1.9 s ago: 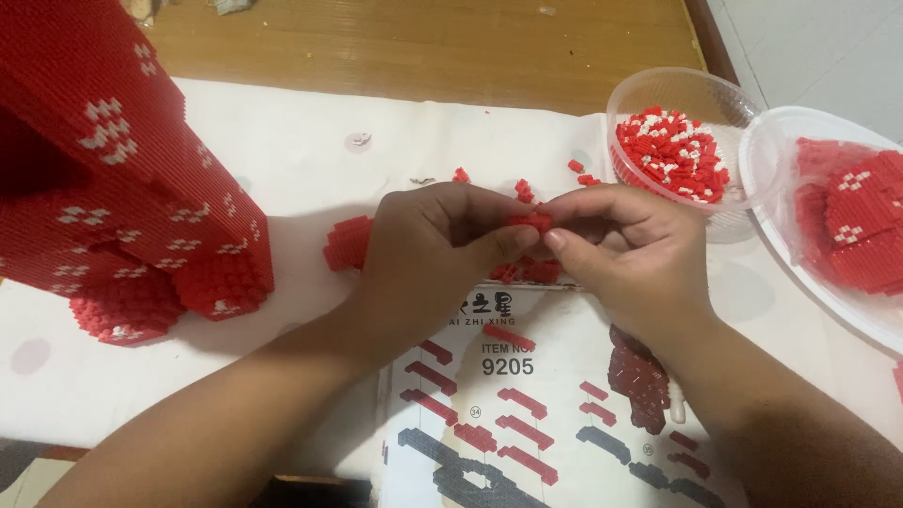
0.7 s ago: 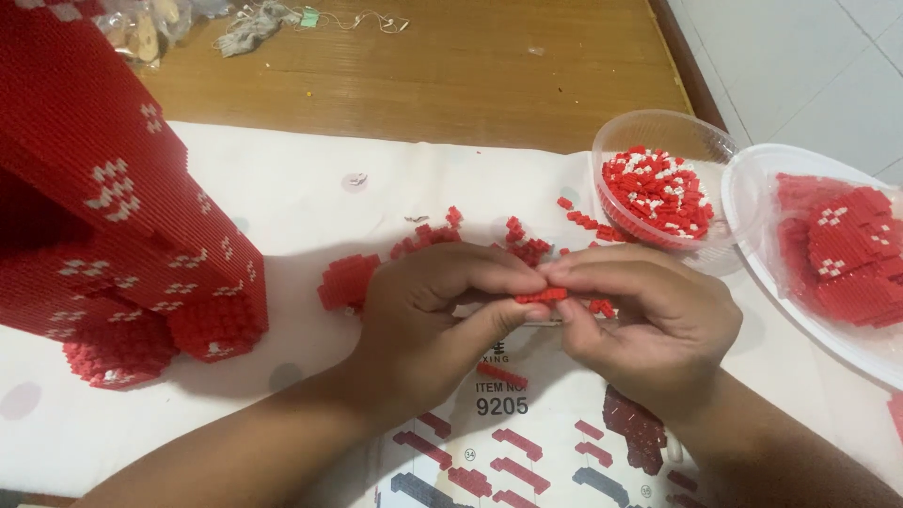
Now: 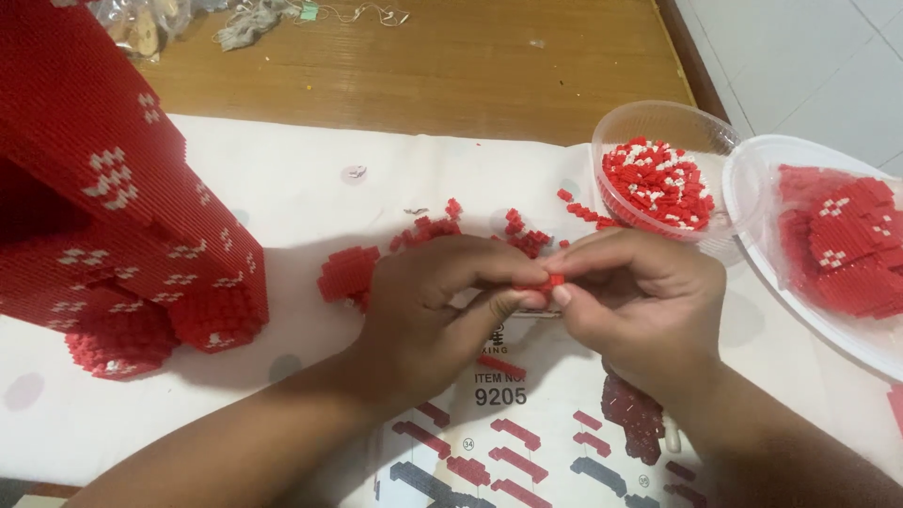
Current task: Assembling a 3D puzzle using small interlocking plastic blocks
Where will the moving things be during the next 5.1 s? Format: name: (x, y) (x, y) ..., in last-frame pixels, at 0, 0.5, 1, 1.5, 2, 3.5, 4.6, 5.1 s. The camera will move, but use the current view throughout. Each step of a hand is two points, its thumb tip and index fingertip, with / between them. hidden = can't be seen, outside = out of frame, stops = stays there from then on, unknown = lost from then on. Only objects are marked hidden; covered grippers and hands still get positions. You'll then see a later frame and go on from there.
small red block assembly: (545, 284) (523, 272) (517, 274) (512, 268) (535, 297) (555, 298) (547, 279) (549, 272)
left hand: (540, 294)/(546, 280) (513, 277)/(525, 263) (505, 276)/(521, 269) (503, 273)/(517, 262) (511, 291)/(524, 292) (528, 298)/(535, 331) (537, 290)/(532, 283) (531, 285)/(530, 268)
right hand: (552, 288)/(557, 270) (545, 271)/(530, 262) (533, 281)/(532, 281) (539, 273)/(523, 265) (582, 228)/(566, 217) (577, 291)/(554, 312) (549, 279)/(556, 268) (549, 275)/(560, 260)

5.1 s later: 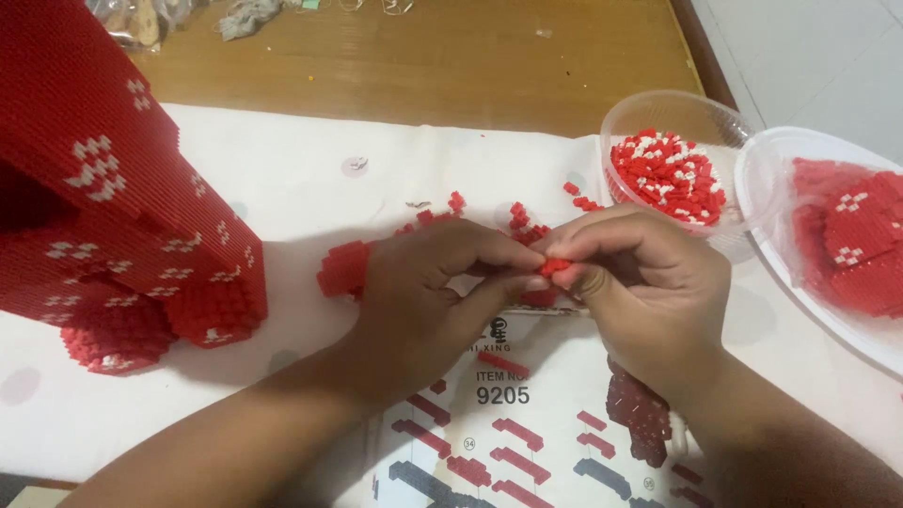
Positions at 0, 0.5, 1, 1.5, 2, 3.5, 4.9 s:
small red block assembly: (555, 267) (553, 269) (534, 249) (526, 267) hidden (431, 347) hidden
long red block strip: (502, 364) (502, 364) (502, 364) (502, 364) (520, 302) (490, 259) (523, 279)
tiny red block: hidden hidden hidden hidden hidden (524, 282) (544, 265)
left hand: (535, 280)/(534, 262) (543, 288)/(535, 280) (518, 256)/(523, 238) (527, 285)/(534, 245) (536, 313)/(533, 302) (510, 265)/(524, 273) (532, 316)/(532, 280)
right hand: (555, 270)/(566, 254) (561, 257)/(564, 255) (548, 242)/(549, 235) (539, 267)/(546, 257) (567, 201)/(571, 223) (528, 279)/(522, 270) (548, 272)/(567, 261)

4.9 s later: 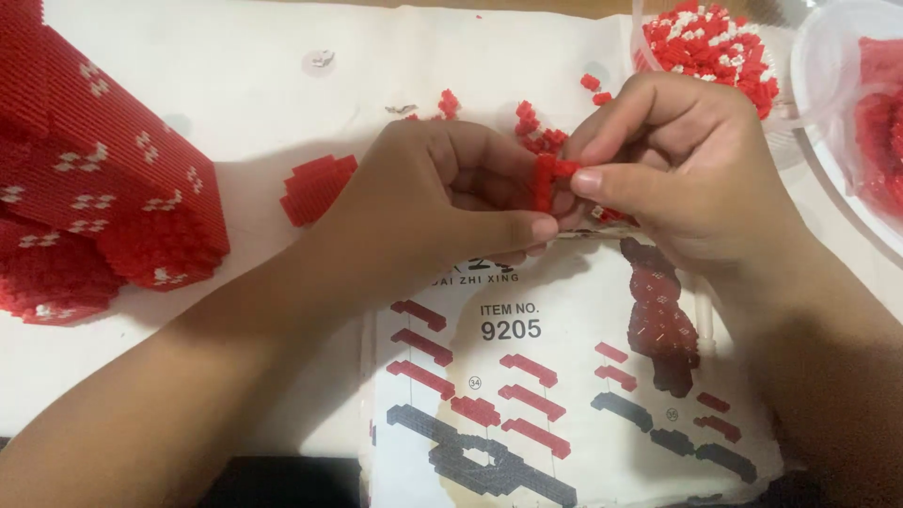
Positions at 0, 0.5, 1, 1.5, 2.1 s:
long red block strip: (543, 185) (563, 201) (561, 222) (568, 173) (564, 191)
tiny red block: (566, 169) (617, 134) (600, 215) (597, 164) (618, 150)
left hand: (553, 233)/(552, 189) (561, 253)/(574, 189) (561, 285)/(573, 220) (558, 222)/(573, 174) (540, 217)/(571, 186)
right hand: (571, 179)/(597, 162) (635, 139)/(609, 105) (595, 228)/(547, 171) (602, 174)/(576, 130) (638, 155)/(597, 124)

